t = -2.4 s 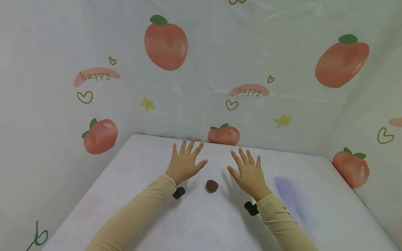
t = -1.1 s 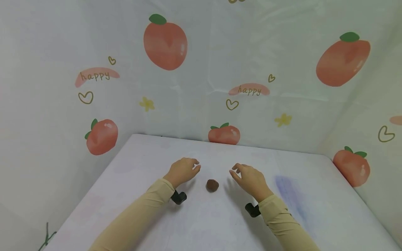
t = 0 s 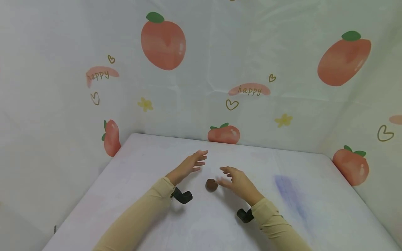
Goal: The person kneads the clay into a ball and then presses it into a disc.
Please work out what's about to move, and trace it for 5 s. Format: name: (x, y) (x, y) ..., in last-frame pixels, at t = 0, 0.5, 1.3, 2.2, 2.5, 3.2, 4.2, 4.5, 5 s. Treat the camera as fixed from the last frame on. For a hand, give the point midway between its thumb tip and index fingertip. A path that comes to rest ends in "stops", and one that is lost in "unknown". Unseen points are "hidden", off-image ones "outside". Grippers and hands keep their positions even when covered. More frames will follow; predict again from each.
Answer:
brown clay lump: (212, 185) (212, 185) (213, 187) (210, 170) (209, 170) (210, 169) (219, 179) (227, 181) (218, 187)
left hand: (204, 152) (205, 150) (204, 150) (210, 152) (213, 152) (210, 149) (216, 159) (223, 165) (217, 160)
right hand: (216, 176) (210, 182) (210, 188) (208, 172) (206, 172) (213, 159) (223, 161) (234, 155) (219, 171)

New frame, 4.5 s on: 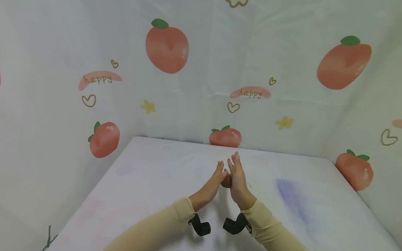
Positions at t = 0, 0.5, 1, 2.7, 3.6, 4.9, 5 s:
brown clay lump: (227, 181) (218, 187) (227, 177) (217, 182) (213, 181) (225, 178) (220, 178)
left hand: (222, 166) (217, 161) (222, 163) (211, 153) unknown
right hand: (233, 155) (218, 171) unknown

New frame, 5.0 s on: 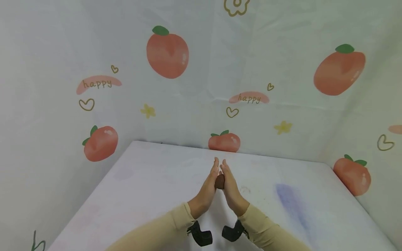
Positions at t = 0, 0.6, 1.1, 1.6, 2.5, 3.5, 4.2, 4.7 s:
brown clay lump: (220, 182) (228, 189) (210, 193) (225, 184) (222, 180) (212, 186) (219, 182) (223, 188)
left hand: (215, 163) (221, 176) (208, 162) (216, 169) (212, 164) (208, 158) (212, 160) (216, 172)
right hand: (221, 164) (231, 157) (215, 180) (228, 159) unknown

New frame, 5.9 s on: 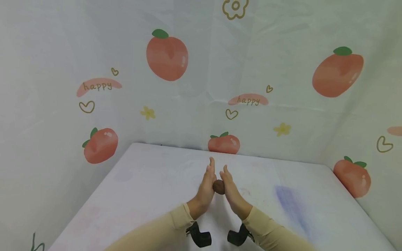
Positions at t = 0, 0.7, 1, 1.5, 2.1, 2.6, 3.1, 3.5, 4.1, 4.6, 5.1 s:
brown clay lump: (219, 187) (226, 190) (214, 193) (227, 193) (212, 194) (228, 190) (214, 191) (227, 191) (221, 193) (220, 190) (227, 194)
left hand: (210, 162) (217, 174) (209, 162) (220, 178) (207, 163) (220, 177) (209, 165) (222, 175) (215, 174) (217, 167) (223, 177)
right hand: (222, 168) (226, 163) (217, 180) (226, 164) (214, 184) (227, 160) (214, 178) (226, 163) (223, 170) (222, 173) (227, 167)

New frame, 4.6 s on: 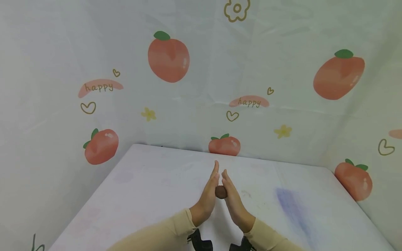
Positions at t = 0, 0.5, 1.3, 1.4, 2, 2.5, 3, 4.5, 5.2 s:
brown clay lump: (221, 192) (228, 196) (223, 199) (219, 200) (222, 200) (227, 200) (227, 203) (217, 200) (218, 199)
left hand: (217, 169) (224, 179) (221, 175) (217, 174) (220, 173) (223, 179) (221, 180) (211, 173) (210, 172)

